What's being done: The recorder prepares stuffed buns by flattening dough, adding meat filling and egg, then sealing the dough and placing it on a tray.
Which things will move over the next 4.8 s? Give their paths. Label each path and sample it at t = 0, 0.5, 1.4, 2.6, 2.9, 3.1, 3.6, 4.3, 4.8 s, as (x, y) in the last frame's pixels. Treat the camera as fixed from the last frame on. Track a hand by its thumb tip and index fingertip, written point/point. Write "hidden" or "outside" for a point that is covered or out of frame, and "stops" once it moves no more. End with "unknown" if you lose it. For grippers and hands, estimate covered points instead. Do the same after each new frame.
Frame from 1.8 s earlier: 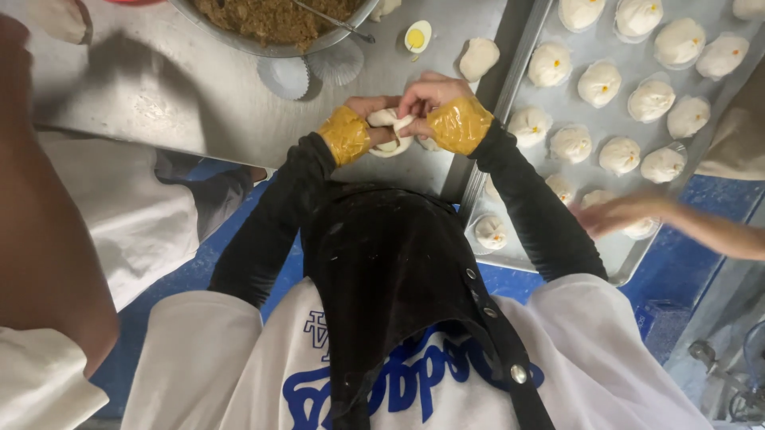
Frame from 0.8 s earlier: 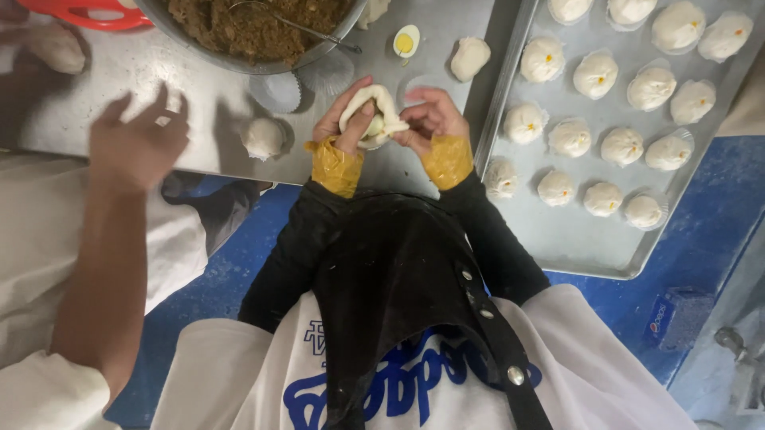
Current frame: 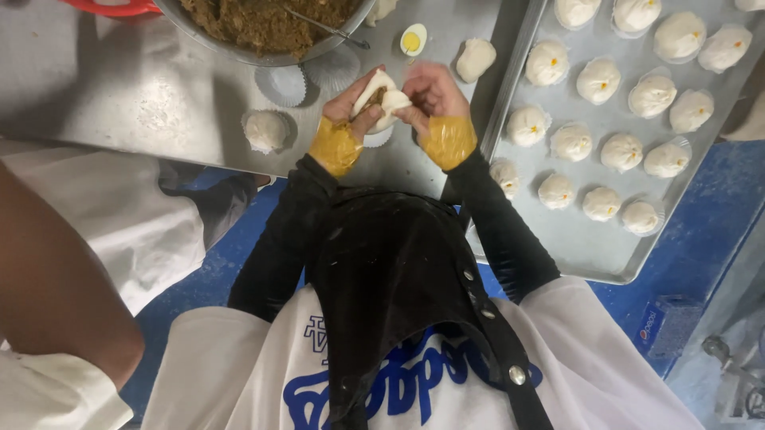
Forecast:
stuffed white dough bun: (380, 102) (381, 104) (379, 103) (379, 102) (378, 102) (378, 108) (390, 110) (379, 111) (383, 134)
left hand: (377, 109)/(378, 70) (389, 113)/(393, 72) (349, 70)/(382, 78) (358, 37)/(404, 68) (338, 59)/(395, 77) (340, 50)/(398, 90) (353, 60)/(415, 81) (355, 55)/(413, 100) (396, 140)/(390, 94)
right hand: (395, 112)/(402, 87) (391, 111)/(389, 89) (396, 114)/(401, 93) (394, 108)/(397, 99) (400, 106)/(403, 93) (390, 117)/(395, 97) (404, 122)/(410, 105) (398, 115)/(389, 77) (400, 137)/(393, 115)

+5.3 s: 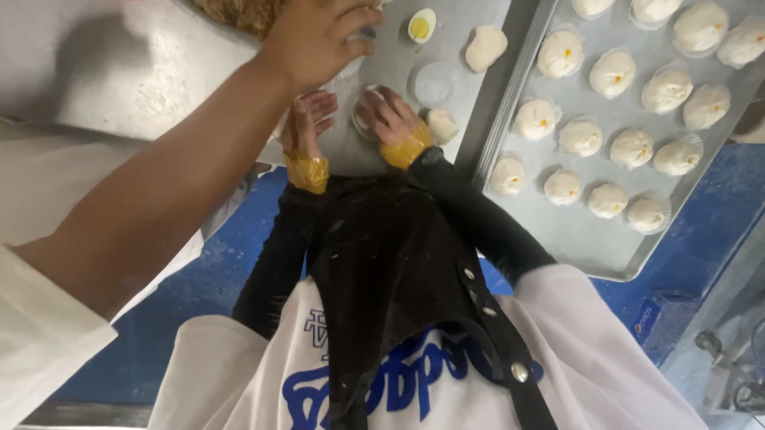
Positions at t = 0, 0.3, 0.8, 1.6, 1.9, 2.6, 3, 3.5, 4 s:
stuffed white dough bun: (375, 111) (393, 106) (383, 113) (576, 234) (597, 227) stops
white dough piece: (485, 48) (485, 48) (485, 48) (485, 48) (485, 48) (485, 48) (485, 48) (485, 48) (510, 33)
white paper bun liner: (371, 113) (376, 109) (376, 112) (573, 237) (601, 236) stops
left hand: (356, 45)/(361, 23) (354, 39)/(362, 32) (311, 71)/(343, 67) (368, 84)/(386, 77) (335, 79)/(358, 74) (318, 134)/(325, 130) (130, 40)/(141, 36) (73, 9)/outside (325, 90)/(327, 77)
right hand: (374, 123)/(365, 97) (393, 113)/(392, 85) (381, 128)/(385, 92) (525, 239)/(556, 229) (579, 244)/(610, 226) (426, 142)/(423, 117) (416, 131)/(408, 109) (480, 79)/(483, 58) (498, 34)/(520, 14)

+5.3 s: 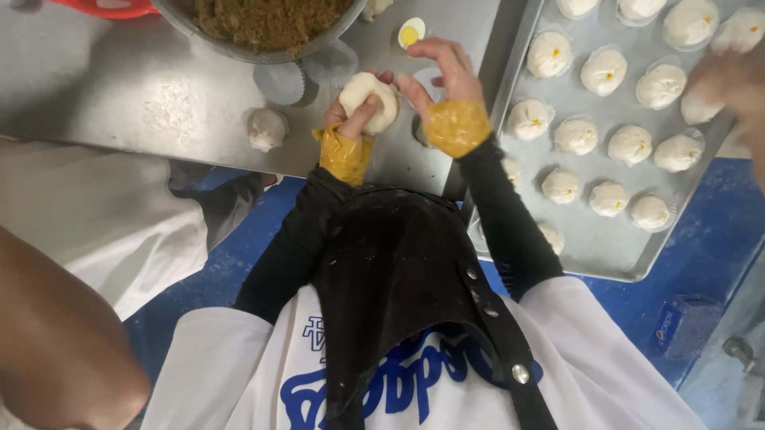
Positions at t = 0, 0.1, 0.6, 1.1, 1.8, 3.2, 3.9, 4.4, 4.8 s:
white dough piece: (368, 103) (378, 100) (396, 103) (394, 106) (389, 109) (307, 139) (235, 161) (246, 144) (219, 152)
left hand: (372, 97)/(376, 75) (379, 101)/(384, 82) (363, 102)/(393, 91) (371, 96)/(392, 81) (348, 103)/(385, 97) (362, 137)/(350, 90) (341, 118)/(359, 94) (350, 134)/(352, 105) (290, 152)/(285, 126)
right hand: (400, 80)/(410, 50) (392, 65)/(398, 49) (423, 14)/(419, 15) (417, 22)/(411, 10) (385, 49)/(393, 38) (369, 120)/(375, 102) (360, 105)/(360, 70) (361, 106)/(353, 88) (242, 86)/(225, 32)

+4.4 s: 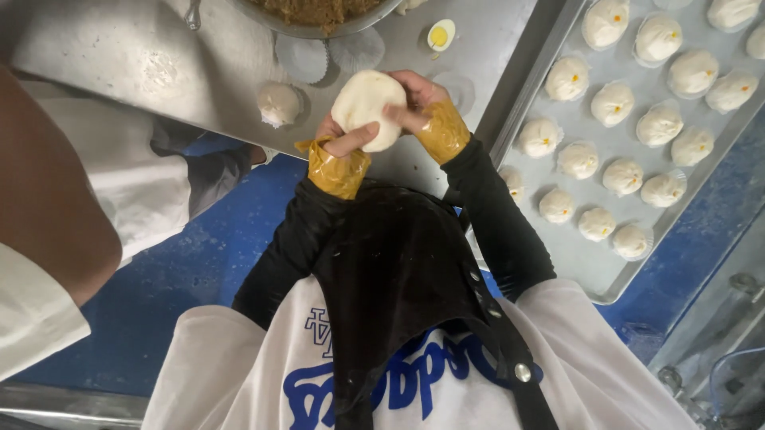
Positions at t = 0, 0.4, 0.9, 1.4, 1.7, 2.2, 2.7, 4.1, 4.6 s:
white dough piece: (368, 110) (302, 127) (284, 134) (295, 121) (310, 105) (319, 109) (321, 105) outside (337, 15)
metal spoon: (194, 12) (194, 12) hidden hidden hidden outside outside (383, 7) outside
portion of brown meat filling: hidden hidden hidden hidden hidden hidden hidden outside (338, 8)
left hand: (371, 126)/(375, 98) (300, 134)/(296, 106) (277, 140)/(276, 123) (298, 127)/(290, 106) (316, 117)/(310, 92) (328, 124)/(321, 104) (321, 111)/(316, 93) (342, 21)/outside (326, 19)/outside
right hand: (387, 101)/(379, 81) (263, 55)/outside outside outside outside outside (389, 22)/outside (409, 49)/(388, 14) (409, 36)/outside

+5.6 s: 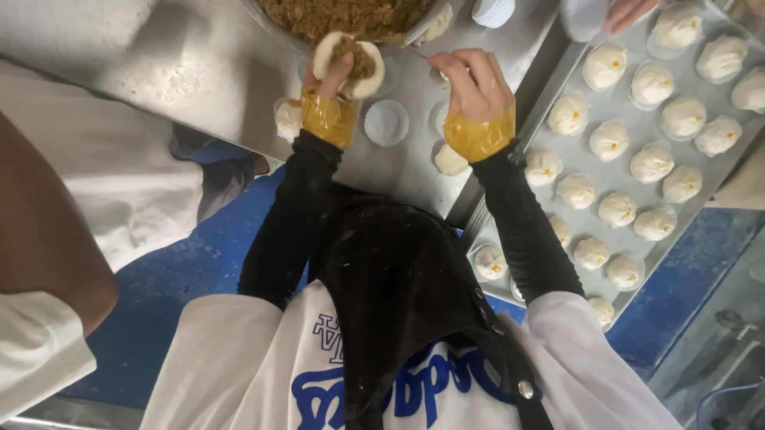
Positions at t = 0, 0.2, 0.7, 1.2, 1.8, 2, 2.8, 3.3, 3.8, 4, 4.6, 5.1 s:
white dough piece: (349, 64) (349, 53) (354, 39) (353, 39) (372, 82) (385, 106) (412, 151) (410, 161) (386, 170) (374, 168) (404, 156) (398, 154)
metal spoon: (406, 48) (392, 51) (409, 45) (396, 26) hidden hidden hidden hidden hidden hidden hidden hidden
portion of brown meat filling: (353, 60) (354, 48) (360, 33) (360, 33) (374, 78) (386, 103) (413, 149) (414, 160) (388, 170) (376, 167) (405, 155) (400, 153)
left hand: (345, 62)/(341, 40) (345, 52)/(336, 27) (352, 38)/(342, 11) (350, 38)/(342, 13) (363, 85)/(370, 48) (380, 111)/(380, 69) (419, 156)/(415, 115) (414, 157)/(415, 129) (385, 165)/(388, 140) (374, 162)/(377, 138) (396, 138)/(406, 127) (392, 134)/(402, 126)
right hand: (459, 76)/(437, 60) (456, 89)/(429, 67) (465, 66)/(438, 49) (440, 61)/(420, 32) unknown

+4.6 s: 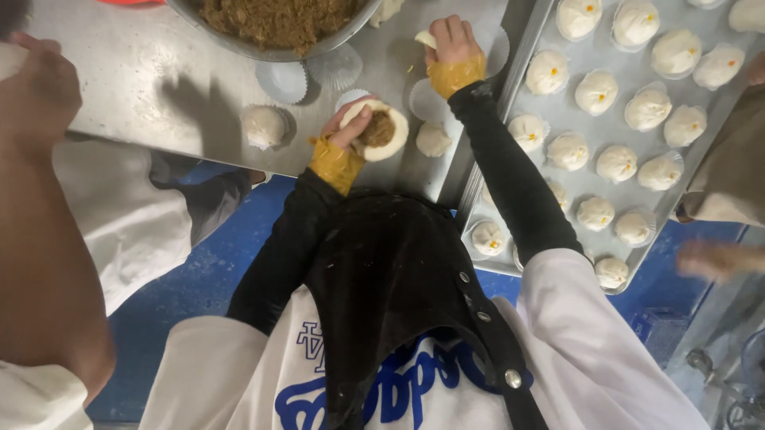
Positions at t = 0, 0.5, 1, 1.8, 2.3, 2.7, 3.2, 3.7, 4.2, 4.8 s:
white dough piece: (375, 129) (369, 128) (365, 129) (381, 123) (387, 122) (386, 121) (387, 119) (384, 121) (394, 124) (395, 131)
boiled egg piece: (427, 39) (419, 48) (422, 46) (383, 106) (386, 109) (384, 114) (387, 122) (381, 118) (391, 119) (396, 139)
portion of brown meat filling: (377, 128) (372, 127) (368, 129) (381, 124) (391, 126) (391, 121) (392, 117) (394, 112) (404, 117) (402, 129)
left hand: (362, 112)/(373, 98) (358, 109)/(370, 98) (349, 108)/(364, 97) (357, 95)/(380, 84) (382, 114)/(390, 85) (376, 116)/(389, 85) (377, 115)/(390, 78) (382, 122)/(384, 82) (395, 124)/(396, 91) (399, 123)/(405, 97)
right hand: (431, 49)/(434, 32) (430, 60)/(426, 42) (425, 53)/(435, 40) (388, 111)/(390, 93) (402, 112)/(394, 100) (409, 105)/(409, 89) (395, 132)/(381, 100) (422, 121)/(424, 80) (425, 128)/(428, 115) (415, 129)/(413, 107)

